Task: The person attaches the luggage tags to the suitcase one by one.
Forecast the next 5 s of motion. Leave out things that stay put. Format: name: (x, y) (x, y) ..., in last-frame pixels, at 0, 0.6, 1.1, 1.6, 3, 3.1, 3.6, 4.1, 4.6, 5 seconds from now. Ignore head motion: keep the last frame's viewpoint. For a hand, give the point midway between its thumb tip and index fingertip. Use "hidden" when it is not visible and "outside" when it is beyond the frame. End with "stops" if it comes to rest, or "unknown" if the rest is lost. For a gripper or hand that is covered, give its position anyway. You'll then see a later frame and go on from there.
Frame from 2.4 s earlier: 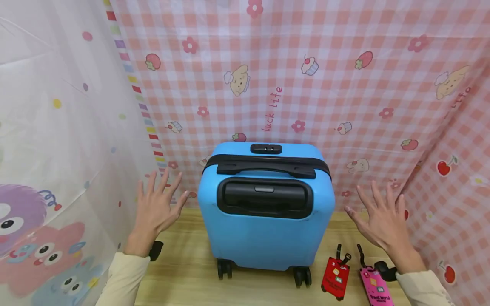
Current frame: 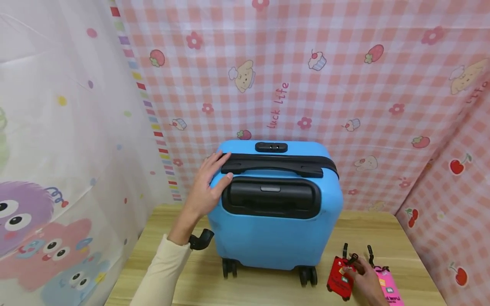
red luggage tag: (341, 278) (340, 277) (339, 277) (342, 278) (346, 276) (347, 276) (349, 266) (349, 253) (355, 243) (361, 232)
right hand: (340, 253) (340, 258) (339, 259) (340, 260) (345, 255) (346, 255) (348, 245) (348, 233) (355, 222) (361, 210)

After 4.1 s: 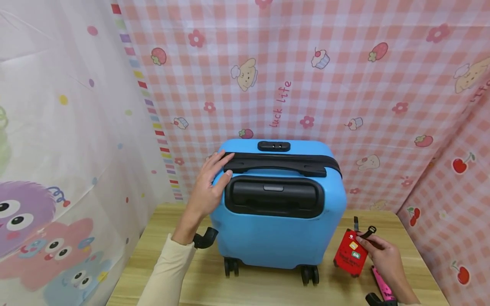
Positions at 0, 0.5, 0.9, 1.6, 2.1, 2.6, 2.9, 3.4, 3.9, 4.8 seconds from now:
red luggage tag: (351, 252) (358, 242) (365, 232) (371, 222) (369, 216) (348, 214) (331, 217) (309, 221) (291, 220) (273, 213)
right hand: (350, 232) (358, 221) (364, 210) (371, 196) (370, 188) (347, 184) (327, 187) (302, 190) (281, 190) (266, 185)

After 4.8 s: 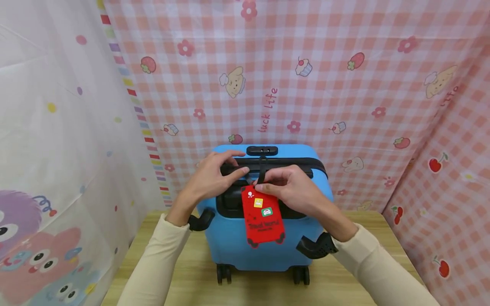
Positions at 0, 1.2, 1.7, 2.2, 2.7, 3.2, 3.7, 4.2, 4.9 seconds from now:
red luggage tag: (263, 214) (254, 210) (251, 210) (244, 211) (245, 211) (246, 213) (241, 207) (244, 202) (242, 202)
left hand: (245, 162) (247, 168) (246, 168) (245, 167) (245, 161) (245, 160) (242, 154) (242, 151) (244, 158)
right hand: (255, 187) (248, 185) (249, 186) (248, 185) (254, 185) (250, 184) (249, 181) (246, 170) (246, 162)

